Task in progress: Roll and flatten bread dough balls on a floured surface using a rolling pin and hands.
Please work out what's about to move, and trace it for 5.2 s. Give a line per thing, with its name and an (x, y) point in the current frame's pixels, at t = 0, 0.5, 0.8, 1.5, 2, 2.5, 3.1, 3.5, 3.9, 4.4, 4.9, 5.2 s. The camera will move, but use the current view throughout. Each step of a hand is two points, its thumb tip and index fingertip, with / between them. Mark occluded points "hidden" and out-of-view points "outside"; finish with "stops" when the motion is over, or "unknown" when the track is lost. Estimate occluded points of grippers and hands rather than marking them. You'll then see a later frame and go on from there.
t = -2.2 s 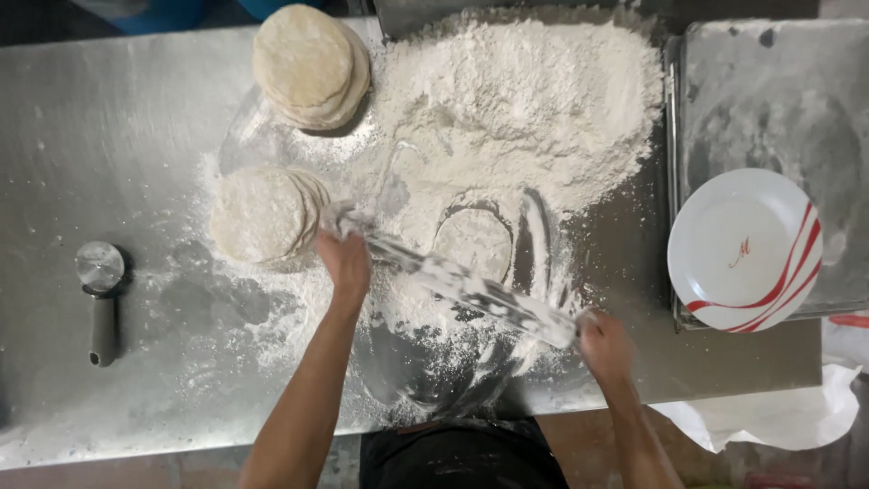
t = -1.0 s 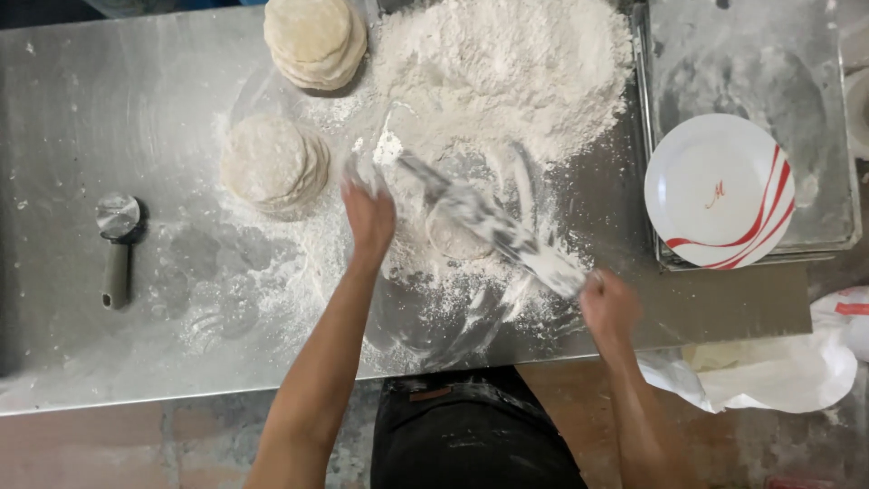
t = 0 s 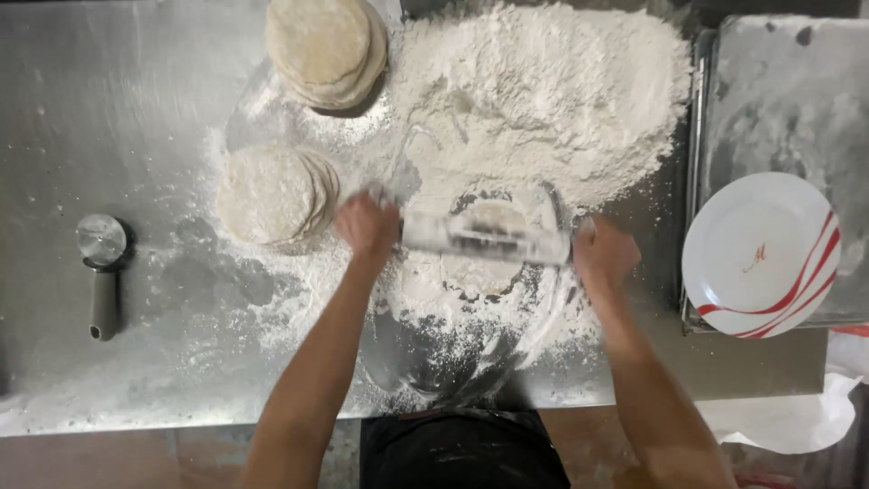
metal rolling pin: (485, 239) (579, 312) (600, 286) (597, 267) (598, 264) (593, 258) (605, 263) stops
flat floured dough disc: (486, 250) (486, 250) (493, 239) (250, 193) (268, 168) (263, 170) (275, 147) (324, 175) (324, 190) (292, 186) (216, 67) (194, 33)
stack of floured dough discs: (276, 197) (276, 197) (276, 197) (276, 197) (276, 197) (276, 197) (276, 197) (292, 191) (288, 194) (261, 189) (191, 70) (177, 39)
left hand: (385, 201)/(389, 199) (465, 223)/(447, 185) (478, 237)/(467, 201) (239, 240)/(212, 222) (252, 156)/(217, 114) (279, 175)/(241, 121) (208, 162)/(219, 173) (248, 161)/(267, 172) (239, 172)/(256, 182) (240, 172)/(244, 167) (168, 65)/(172, 60) (169, 45)/(179, 46)
right hand: (591, 225)/(584, 236) (660, 377)/(648, 377) (662, 372)/(648, 368) (640, 346)/(643, 340) (653, 339)/(649, 340) (658, 333)/(651, 341) (480, 283)/(478, 259) (340, 163)/(349, 162) (344, 157)/(352, 167) (294, 128)/(306, 125) outside outside

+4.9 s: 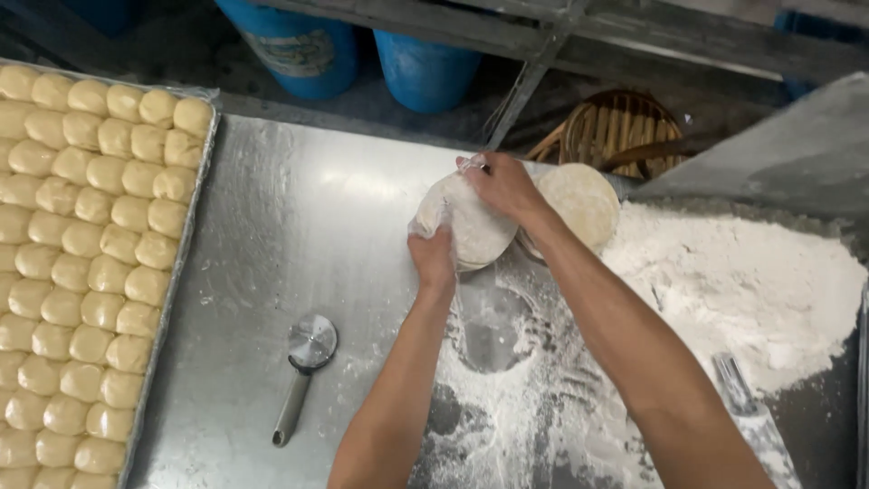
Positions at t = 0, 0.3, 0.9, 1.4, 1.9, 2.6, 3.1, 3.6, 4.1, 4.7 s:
flat floured dough disc: (468, 215) (461, 186) (453, 198) (431, 224) stops
stack of floured dough discs: (468, 223) (460, 194) (454, 203) (434, 229) stops
pizza cutter with grey handle: (306, 368) (306, 368) (306, 368) (306, 368) (306, 368) (290, 320) (284, 308) stops
yellow dough ball: (79, 485) (79, 485) (79, 485) (79, 485) (79, 485) (79, 485) (113, 473) (147, 464) (392, 363) (420, 354)
yellow dough ball: (39, 483) (39, 483) (39, 483) (39, 483) (39, 483) (39, 483) (54, 483) outside outside (387, 407)
left hand: (449, 213)/(441, 205) (445, 194)/(440, 190) (368, 355)/(364, 337) (387, 377)/(383, 357) (324, 440)/(326, 416) outside/(36, 468) outside/(42, 479) outside (58, 487)/(82, 479) (331, 459)/(341, 416)
right hand: (464, 161)/(477, 168) (458, 132)/(470, 117) (423, 189)/(435, 148) (422, 215)/(433, 174) (442, 406)/(436, 381) (231, 372)/(261, 329) outside/(77, 470) outside (353, 425)/(360, 392) (398, 485)/(408, 465)

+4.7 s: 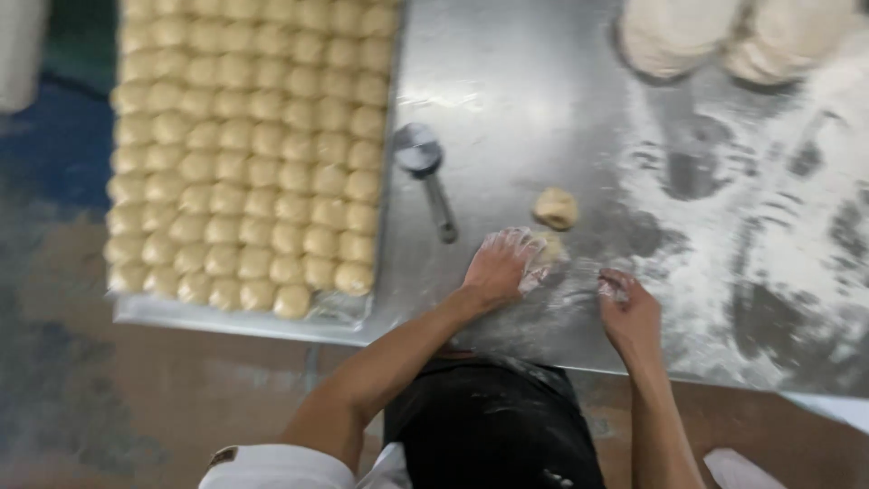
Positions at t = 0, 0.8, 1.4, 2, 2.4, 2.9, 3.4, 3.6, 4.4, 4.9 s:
yellow dough ball: (353, 278) (348, 260) (521, 203) (518, 188) stops
yellow dough ball: (319, 272) (310, 256) (461, 241) (498, 234) stops
yellow dough ball: (357, 247) (357, 247) (357, 247) (325, 262) (331, 257) (627, 229) (601, 218) stops
yellow dough ball: (320, 242) (320, 242) (320, 242) (286, 260) (295, 263) (486, 286) (575, 276) stops
yellow dough ball: (360, 217) (360, 217) (360, 217) (360, 217) (360, 217) (360, 217) (360, 217) (360, 217) (596, 279) (642, 227)
yellow dough ball: (326, 211) (326, 211) (326, 211) (326, 211) (326, 211) (326, 211) (326, 211) (322, 224) (340, 291) (629, 310)
left hand: (525, 276)/(529, 241) (307, 296)/(311, 278) (466, 254)/(456, 227) (301, 284)/(298, 245) (294, 275)/(294, 245) (490, 310)/(492, 281) (517, 269)/(516, 241) (349, 252)/(347, 218) (323, 292)/(343, 264) (644, 333)/(632, 305)
right hand: (596, 286)/(597, 273) (338, 297)/(336, 278) (533, 220)/(535, 193) (342, 290)/(338, 256) (338, 268)/(343, 244) (629, 246)/(646, 226) (617, 252)/(622, 234) (429, 261)/(430, 225) (596, 306)/(598, 276) (690, 275)/(698, 257)

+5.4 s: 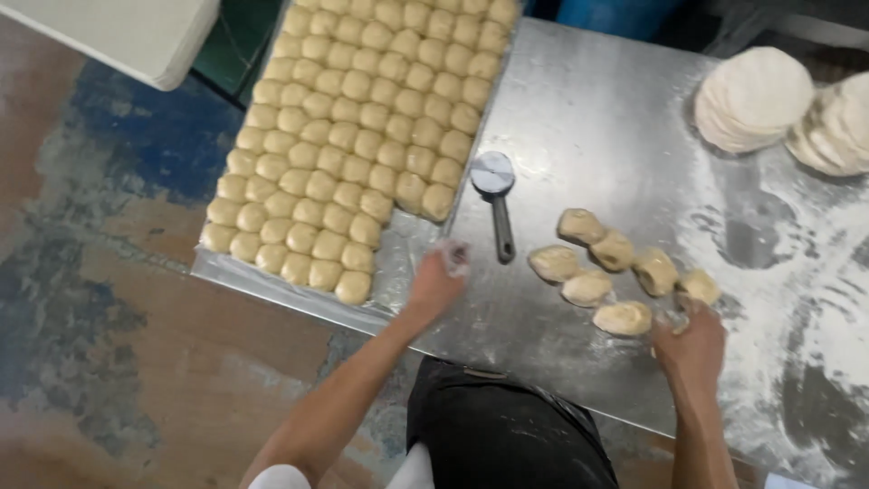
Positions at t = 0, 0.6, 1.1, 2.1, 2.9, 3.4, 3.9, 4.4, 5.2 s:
yellow dough ball: (668, 340) (669, 322) stops
yellow dough ball: (436, 201) (422, 179) (527, 290) (518, 266) stops
yellow dough ball: (409, 190) (391, 173) (435, 263) hidden (564, 299) stops
yellow dough ball: (445, 173) (445, 173) (445, 173) (445, 173) (445, 173) (441, 153) (430, 171) (594, 338) (607, 322)
yellow dough ball: (418, 160) (418, 160) (418, 160) (418, 160) (418, 160) (409, 144) (411, 165) (438, 238) (638, 348)
left hand: (462, 266)/(465, 248) (398, 194)/(399, 175) (434, 263)/(441, 254) (218, 227)/(189, 227) (318, 257)/(278, 221) (397, 173)/(400, 144) (402, 174)/(398, 147) (434, 231)/(443, 230) (523, 294)/(518, 271)
right hand: (648, 312)/(662, 293) (420, 193)/(417, 173) (534, 310)/(537, 288) (499, 270)/(505, 253) (465, 262)/(469, 246) (425, 165)/(434, 132) (429, 178)/(441, 161) (595, 361)/(613, 337) (657, 348)/(663, 337)

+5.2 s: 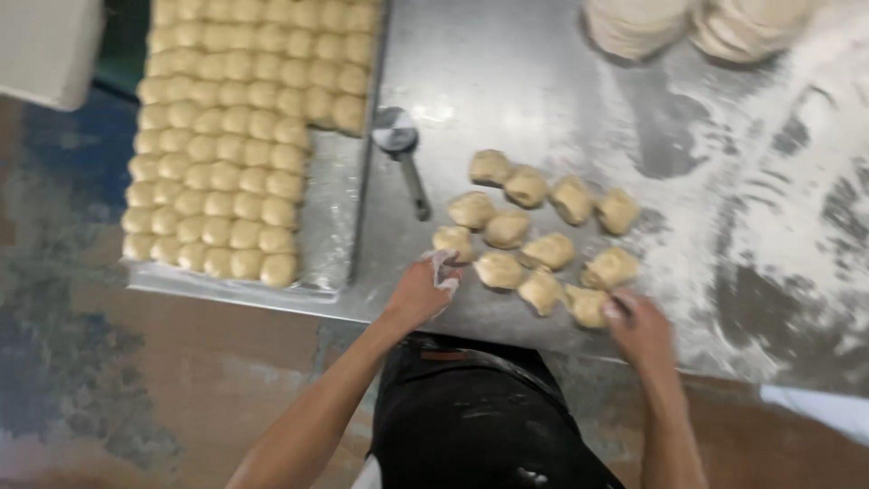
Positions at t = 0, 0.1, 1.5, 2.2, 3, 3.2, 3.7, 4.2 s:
yellow dough ball: (588, 306) (612, 297) stops
yellow dough ball: (319, 106) (319, 106) (481, 117) (576, 131) (571, 143) stops
yellow dough ball: (353, 80) (353, 80) (353, 80) (353, 80) (353, 80) (371, 100) (614, 113) (619, 156)
yellow dough ball: (323, 75) (323, 75) (323, 75) (323, 75) (344, 100) (349, 104) (400, 79) (674, 159)
left hand: (456, 273)/(453, 251) (407, 247)/(408, 232) (477, 130)/(479, 109) (569, 171)/(565, 131) (335, 118)/(338, 82) (347, 115)/(350, 88) (392, 84)/(402, 65) (666, 177)/(692, 136)
right hand: (612, 302)/(619, 289) (623, 274)/(631, 261) (541, 152)/(554, 122) (628, 211)/(627, 192) (438, 103)/(451, 85) (362, 115)/(362, 83) (592, 121)/(603, 94) (753, 194)/(765, 178)

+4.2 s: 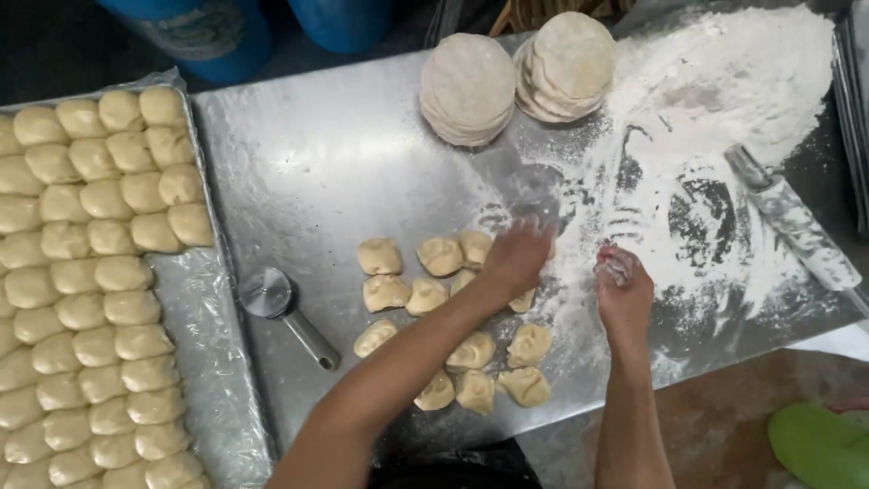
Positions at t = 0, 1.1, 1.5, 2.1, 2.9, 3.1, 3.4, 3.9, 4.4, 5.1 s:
yellow dough ball: (191, 224) (241, 229) (300, 221) (369, 212) stops
yellow dough ball: (155, 232) (149, 269) (360, 226) (447, 212) stops
yellow dough ball: (181, 185) (181, 185) (181, 185) (181, 185) (417, 211) (551, 206) (544, 204) stops
yellow dough ball: (143, 192) (143, 192) (143, 192) (143, 192) (202, 244) (364, 212) (493, 203) stops
yellow dough ball: (170, 145) (170, 145) (170, 145) (170, 145) (170, 145) (170, 145) (170, 145) (170, 145) (184, 171) (465, 165)
yellow dough ball: (130, 151) (130, 151) (130, 151) (130, 151) (130, 151) (130, 151) (130, 151) (121, 149) (115, 173) (418, 174)
left hand: (532, 263)/(540, 225) (126, 269)/(128, 248) (356, 252)/(348, 220) (212, 217)/(191, 182) (194, 253)/(189, 233) (365, 231)/(361, 197) (497, 224)/(507, 182) (154, 174)/(128, 133) (119, 187)/(94, 152) (441, 196)/(428, 153)
right hand: (600, 266)/(604, 250) (222, 240)/(225, 216) (404, 253)/(399, 224) (335, 279)/(334, 253) (421, 226)/(420, 201) (550, 221)/(552, 205) (555, 225)/(562, 202) (294, 198)/(282, 161) (192, 178)/(193, 158) (514, 280)/(514, 253)

